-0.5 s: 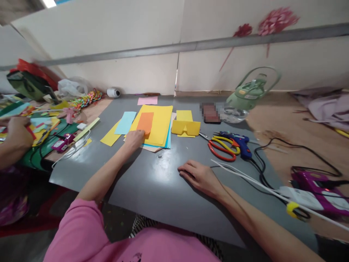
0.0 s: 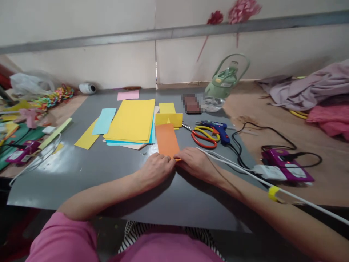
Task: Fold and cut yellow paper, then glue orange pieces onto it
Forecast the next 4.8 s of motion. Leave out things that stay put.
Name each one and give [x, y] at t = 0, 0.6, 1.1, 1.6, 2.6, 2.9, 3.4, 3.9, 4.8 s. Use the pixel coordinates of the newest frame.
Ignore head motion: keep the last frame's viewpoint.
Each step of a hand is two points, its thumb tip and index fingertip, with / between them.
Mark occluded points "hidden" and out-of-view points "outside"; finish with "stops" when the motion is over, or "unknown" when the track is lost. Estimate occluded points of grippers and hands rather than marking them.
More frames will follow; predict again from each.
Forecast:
left hand: [171, 165]/[169, 164] [168, 172]/[165, 172] [169, 171]/[165, 172] [167, 169]/[163, 171] [166, 163]/[160, 164] [164, 163]/[159, 166] [164, 163]/[165, 162] [167, 168]/[174, 168] [157, 173]/[167, 165]
right hand: [175, 161]/[174, 160] [177, 168]/[177, 168] [179, 168]/[180, 171] [178, 168]/[180, 171] [179, 163]/[184, 166] [179, 163]/[183, 166] [180, 163]/[182, 165] [189, 164]/[182, 164] [187, 165]/[182, 161]

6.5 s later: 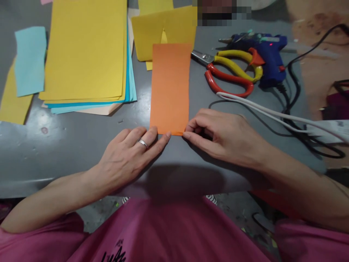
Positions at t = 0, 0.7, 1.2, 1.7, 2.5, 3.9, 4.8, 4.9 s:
orange paper sheet: [170, 89] [169, 88] [165, 90] [165, 90] [161, 94] [158, 94] [171, 100] [171, 98]
left hand: [148, 146]/[168, 134] [148, 145]/[168, 134] [148, 145]/[168, 132] [147, 144]/[168, 132] [157, 134]/[154, 135] [152, 139]/[151, 140] [158, 143]/[155, 142] [158, 140]/[156, 141]
right hand: [186, 133]/[189, 135] [186, 131]/[188, 133] [186, 131]/[189, 133] [189, 138]/[182, 140] [181, 137]/[179, 139] [182, 137]/[185, 137] [179, 140]/[182, 141] [180, 140]/[183, 140]

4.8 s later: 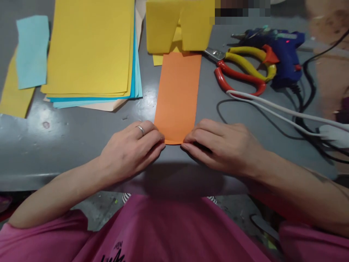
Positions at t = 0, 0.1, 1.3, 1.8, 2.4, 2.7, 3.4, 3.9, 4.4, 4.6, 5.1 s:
orange paper sheet: [178, 98] [178, 96] [173, 97] [174, 124] [176, 130] [174, 131] [176, 125] [176, 125] [177, 125] [179, 124] [175, 114]
left hand: [163, 141]/[160, 141] [163, 139]/[160, 139] [161, 138]/[157, 140] [166, 161]/[161, 161] [171, 165]/[166, 165] [167, 162]/[162, 166] [187, 191]/[183, 163] [191, 189]/[184, 164] [169, 189]/[161, 166] [172, 192]/[168, 167] [177, 185]/[167, 153]
right hand: [185, 140]/[187, 140] [186, 139]/[188, 140] [187, 139]/[190, 141] [187, 165]/[187, 161] [191, 165]/[192, 164] [191, 162]/[194, 163] [192, 158]/[196, 162] [203, 164]/[196, 155] [197, 175]/[193, 162] [192, 175]/[189, 161] [198, 163]/[193, 147]

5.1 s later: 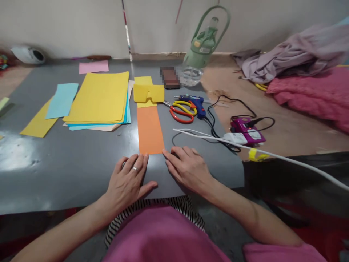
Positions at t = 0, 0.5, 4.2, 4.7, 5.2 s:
orange paper sheet: [150, 130] [148, 130] [123, 161] stops
red and yellow scissors: [181, 111] [181, 111] [187, 165] stops
left hand: [154, 178]/[147, 156] [150, 154]/[154, 149] [141, 145]/[144, 143] [141, 147]/[144, 144] [141, 147]/[143, 145]
right hand: [167, 160]/[163, 151] [171, 126]/[165, 121] [219, 184]/[181, 173] [225, 187]/[183, 171] [216, 192]/[183, 174]

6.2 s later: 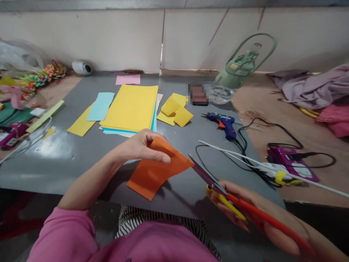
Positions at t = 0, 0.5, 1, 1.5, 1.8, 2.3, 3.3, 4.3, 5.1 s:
orange paper sheet: [157, 169] [153, 172] [151, 177] [151, 179] [151, 179] [159, 175] [156, 180] [157, 171] [158, 176]
red and yellow scissors: [221, 196] [221, 195] [217, 194] [219, 196] [218, 197] [222, 195] [218, 195] [219, 192] [215, 191]
left hand: [173, 162]/[173, 155] [176, 161]/[175, 158] [176, 165]/[171, 163] [177, 167]/[172, 166] [177, 168]/[173, 165] [176, 161]/[177, 156] [175, 168]/[177, 164] [177, 155]/[177, 152] [176, 161]/[175, 157]

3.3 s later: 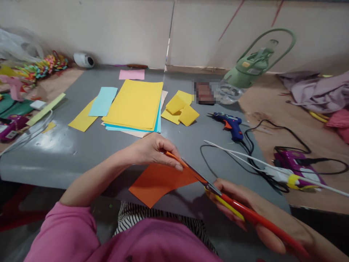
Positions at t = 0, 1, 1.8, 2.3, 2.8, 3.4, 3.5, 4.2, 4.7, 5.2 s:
orange paper sheet: [160, 180] [162, 171] [163, 176] [165, 166] [159, 131] [161, 127] stops
red and yellow scissors: [225, 199] [226, 196] [222, 194] [221, 168] [205, 150] [213, 159] stops
narrow orange paper strip: hidden hidden hidden [189, 140] [175, 106] [194, 126] [191, 125] [184, 135] [188, 136] [190, 138]
left hand: [183, 170]/[183, 165] [185, 156]/[184, 153] [184, 162]/[183, 158] [177, 134]/[176, 141] [164, 103]/[167, 105] [188, 118]/[182, 120] [188, 121]/[182, 122] [192, 134]/[185, 140] [194, 145]/[188, 146] [195, 144]/[187, 147]
right hand: [224, 212]/[216, 204] [218, 203]/[212, 195] [217, 206]/[213, 199] [211, 177]/[213, 170] [203, 151]/[206, 149] [196, 132]/[195, 122] [198, 129]/[195, 125] [187, 141]/[184, 144] [187, 138]/[186, 135] [189, 137]/[189, 141]

